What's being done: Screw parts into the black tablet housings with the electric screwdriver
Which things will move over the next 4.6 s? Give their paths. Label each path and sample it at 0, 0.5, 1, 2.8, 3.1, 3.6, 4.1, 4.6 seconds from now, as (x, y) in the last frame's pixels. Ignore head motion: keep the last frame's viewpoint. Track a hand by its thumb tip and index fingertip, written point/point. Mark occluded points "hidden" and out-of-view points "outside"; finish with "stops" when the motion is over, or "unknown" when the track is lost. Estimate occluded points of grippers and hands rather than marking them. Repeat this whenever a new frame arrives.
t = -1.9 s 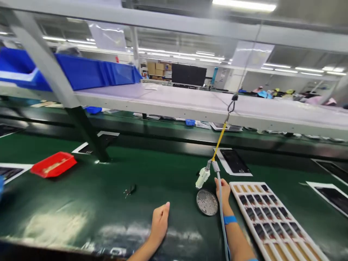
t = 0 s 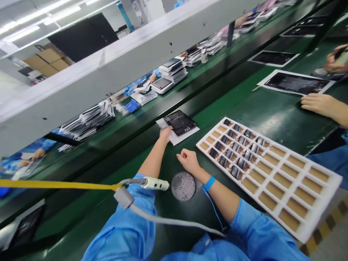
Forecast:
black tablet housing on white sheet: (180, 123) (120, 188) (162, 241) (174, 226) stops
pale green electric screwdriver: (155, 184) (155, 184) (155, 184) (155, 184) (155, 184) (155, 184) (181, 155) (190, 151)
small black wired part: hidden hidden hidden (104, 246) (168, 200) (176, 184) hidden hidden
left hand: (174, 127)/(172, 126) (118, 196)/(113, 190) outside/(154, 244) (104, 248)/(107, 246) (167, 194)/(167, 198) (174, 182)/(177, 183) stops
right hand: (177, 156)/(184, 160) (180, 154)/(187, 159) (184, 152)/(191, 155) (186, 154)/(190, 156) (184, 154)/(190, 156) (181, 154)/(190, 155) (158, 176)/(163, 163) (169, 163)/(178, 155)

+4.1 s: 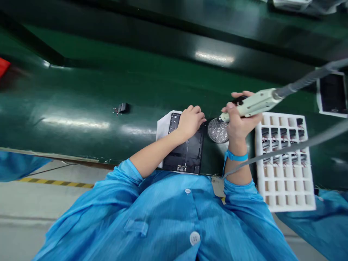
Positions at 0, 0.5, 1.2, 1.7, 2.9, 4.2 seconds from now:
pale green electric screwdriver: (251, 105) (261, 109) (259, 104) (259, 104) (230, 108) (254, 106)
right hand: (229, 101)/(239, 95) (247, 100)/(255, 101) (246, 98)/(250, 90) (251, 99)/(257, 95) (224, 102)/(232, 101) (247, 97)/(254, 98)

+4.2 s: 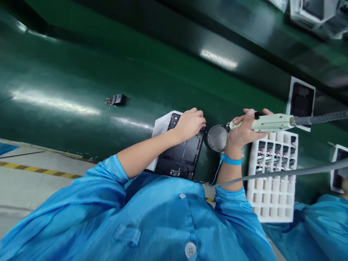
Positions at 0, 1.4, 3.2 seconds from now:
pale green electric screwdriver: (264, 123) (236, 123) (239, 130)
right hand: (254, 110)/(260, 112) (224, 111)/(233, 111) (232, 114)/(245, 115)

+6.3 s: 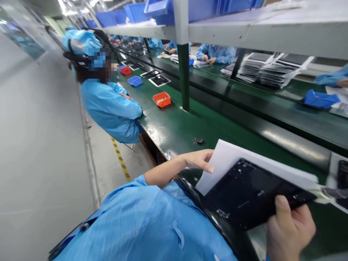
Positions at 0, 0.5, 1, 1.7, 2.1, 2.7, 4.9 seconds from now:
black tablet housing on white sheet: (256, 194) (234, 187) (241, 186) (242, 186) (245, 171) (237, 117) (247, 118)
black tablet housing on white sheet: (343, 176) (343, 176) (343, 176) (343, 176) (343, 176) (343, 176) (236, 187)
pale green electric screwdriver: (323, 194) (323, 194) (323, 194) (323, 194) (323, 194) (323, 194) (346, 217)
left hand: (217, 175)/(223, 167) (225, 180)/(226, 175) (215, 196)/(216, 194) (213, 187)/(212, 184) (218, 168)/(212, 161) (224, 111)/(221, 114) (221, 183)/(213, 177)
right hand: (272, 196)/(274, 190) (257, 176)/(263, 165) (271, 177)/(268, 176) (271, 178)/(268, 173) (266, 176)/(277, 174) (255, 176)/(260, 166) (318, 196)/(320, 201)

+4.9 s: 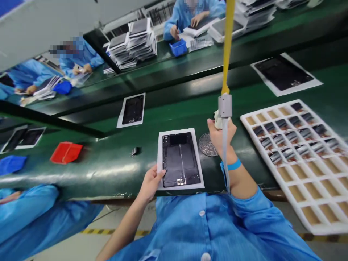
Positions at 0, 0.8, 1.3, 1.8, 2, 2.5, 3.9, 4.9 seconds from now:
pale green electric screwdriver: (219, 120) (222, 118) (220, 118) (220, 117) (218, 118) (217, 118) (218, 120) (196, 122)
small black wired part: hidden (138, 149) (156, 147) (190, 138) (191, 139) (191, 139) hidden hidden
left hand: (168, 171)/(166, 168) (138, 152)/(141, 152) (156, 146)/(155, 145) (189, 136)/(190, 139) (189, 136)/(190, 140) (191, 138)/(191, 140) (196, 136)/(196, 138) (198, 135)/(199, 135)
right hand: (208, 120)/(212, 119) (207, 121)/(215, 116) (205, 121)/(213, 115) (205, 120)/(212, 116) (204, 120)/(211, 115) (202, 123)/(209, 117) (205, 118)/(212, 108) (190, 122)/(198, 110)

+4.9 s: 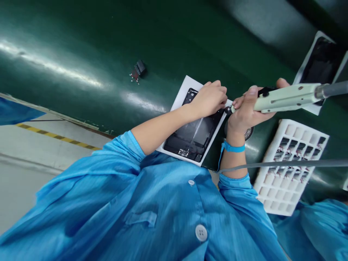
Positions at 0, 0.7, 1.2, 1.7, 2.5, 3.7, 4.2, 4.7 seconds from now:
black tablet housing on white sheet: (193, 126) (193, 126) (193, 126) (193, 126) (193, 126) (186, 133) (186, 119) hidden
pale green electric screwdriver: (278, 99) (293, 128) (289, 128) (297, 98) (280, 96) (284, 116) (277, 120) (274, 116)
left hand: (224, 106)/(223, 108) (223, 105)/(219, 108) (226, 105)/(220, 107) (222, 103)/(222, 105) (220, 102)/(221, 106) (189, 111)/(192, 107) (165, 121)/(153, 121) unknown
right hand: (255, 89)/(276, 80) (273, 113)/(297, 103) (267, 113)/(299, 104) (272, 90)/(263, 76) (258, 89)/(261, 76) (276, 101)/(278, 97) (275, 111)/(268, 109) (274, 108)/(268, 104)

